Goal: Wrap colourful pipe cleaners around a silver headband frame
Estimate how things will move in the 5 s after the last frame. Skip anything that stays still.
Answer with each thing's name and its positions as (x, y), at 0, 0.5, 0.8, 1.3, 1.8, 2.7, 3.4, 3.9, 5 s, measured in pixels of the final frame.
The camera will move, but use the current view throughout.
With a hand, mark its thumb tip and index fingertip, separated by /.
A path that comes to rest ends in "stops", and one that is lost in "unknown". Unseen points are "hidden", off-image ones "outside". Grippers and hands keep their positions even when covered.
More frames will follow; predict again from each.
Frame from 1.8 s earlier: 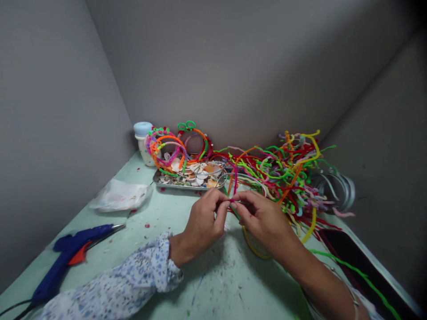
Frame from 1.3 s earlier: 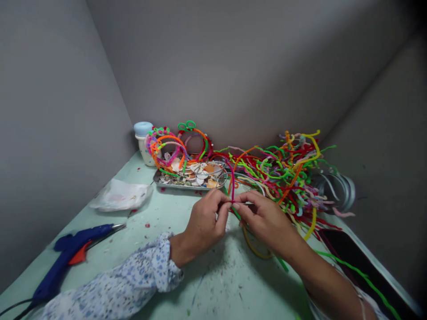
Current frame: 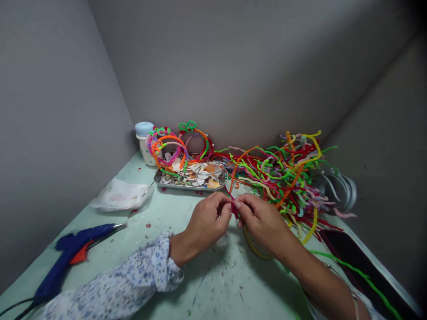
magenta pipe cleaner: (233, 203) (232, 203) (235, 205) (236, 212) (239, 214) (268, 247) (288, 225) (291, 197) (276, 169)
right hand: (236, 202)/(233, 212) (242, 206)/(235, 203) (240, 203)/(236, 202) (239, 206)/(231, 200) (239, 205)/(234, 201) (238, 204)/(236, 202) (237, 201)/(235, 201) (234, 201)/(234, 208) (234, 198)/(233, 204)

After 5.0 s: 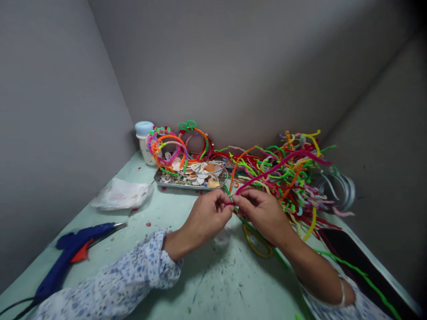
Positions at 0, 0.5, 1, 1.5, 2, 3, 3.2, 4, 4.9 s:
magenta pipe cleaner: (275, 168) (268, 171) (260, 168) (247, 175) (243, 170) (244, 179) (243, 179) (252, 181) (253, 181)
silver headband frame: hidden hidden (219, 182) (222, 182) (224, 179) (224, 179) (223, 179) (248, 191) (244, 194)
right hand: (233, 197)/(232, 203) (232, 199)/(232, 206) (231, 199)/(232, 207) (235, 194)/(240, 197) (236, 201)/(231, 199) (237, 202)/(229, 201) (237, 203)/(230, 203) (240, 202)/(237, 198) (237, 200)/(232, 200)

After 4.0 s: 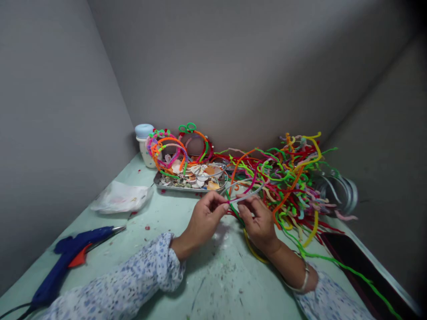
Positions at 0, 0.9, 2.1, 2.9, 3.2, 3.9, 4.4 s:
magenta pipe cleaner: (252, 184) (253, 185) (265, 217) (265, 231) (264, 233) (264, 245) (265, 256)
silver headband frame: (248, 195) (244, 197) (240, 193) (241, 199) (240, 198) (244, 200) (243, 201)
left hand: (228, 205)/(226, 206) (228, 206)/(229, 207) (224, 202)/(223, 202) (225, 205)/(226, 206) (226, 204)/(226, 206) (232, 211)/(230, 215) (234, 215)/(231, 219)
right hand: (240, 206)/(237, 202) (237, 204)/(232, 204) (228, 213)/(223, 213) (229, 214)/(224, 212) (231, 214)/(225, 211) (239, 204)/(234, 206) (240, 205)/(235, 210)

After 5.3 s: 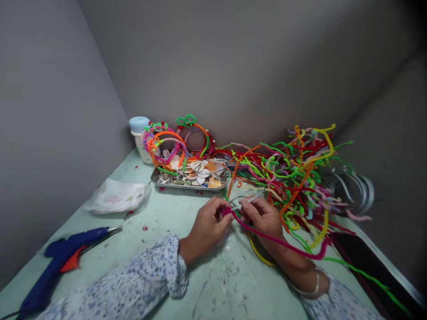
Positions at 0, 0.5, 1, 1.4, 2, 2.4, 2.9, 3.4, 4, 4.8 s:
magenta pipe cleaner: (274, 239) (270, 203) (230, 172) (225, 171) (225, 179) (225, 177) (229, 182) (227, 178) (230, 178) (227, 175)
left hand: (231, 214)/(231, 213) (232, 212)/(230, 212) (230, 209)/(229, 212) (231, 209)/(227, 214) (233, 211)/(227, 215) (233, 209)/(227, 214) (234, 210)/(227, 217) (233, 208)/(232, 213) (228, 207)/(231, 209) (229, 205)/(226, 205)

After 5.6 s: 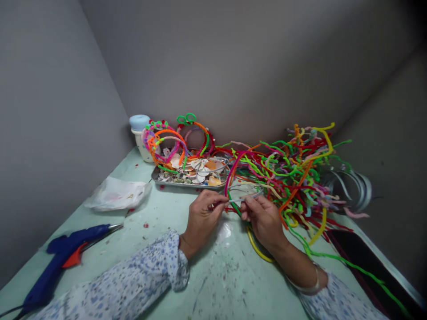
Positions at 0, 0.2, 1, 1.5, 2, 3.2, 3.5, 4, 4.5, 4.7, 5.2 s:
magenta pipe cleaner: (232, 170) (232, 170) (232, 170) (233, 176) (237, 182) (238, 190) (239, 194) (246, 195) (247, 191) stops
left hand: (227, 202)/(229, 202) (228, 203)/(230, 200) (228, 203)/(230, 199) (228, 203)/(230, 199) (229, 204)/(231, 200) (227, 204)/(230, 203) (228, 205)/(229, 207) stops

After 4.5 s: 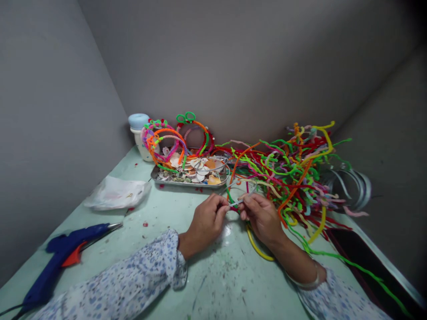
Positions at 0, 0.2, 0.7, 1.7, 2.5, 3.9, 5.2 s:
magenta pipe cleaner: (247, 190) (247, 190) (247, 190) (250, 196) (266, 204) (268, 210) (263, 221)
silver headband frame: (248, 194) (248, 194) (247, 194) (232, 178) (235, 181) (238, 183) (240, 186)
left hand: (226, 206)/(228, 211) (226, 207)/(228, 210) (224, 202)/(228, 207) (219, 192)/(219, 197) (224, 198)/(229, 199) (227, 204)/(227, 204) (229, 203)/(226, 204)
right hand: (245, 197)/(240, 205) (245, 197)/(240, 205) (244, 197)/(237, 200) (224, 219)/(218, 213) (236, 202)/(234, 201) (233, 206)/(231, 208) (233, 203)/(229, 205)

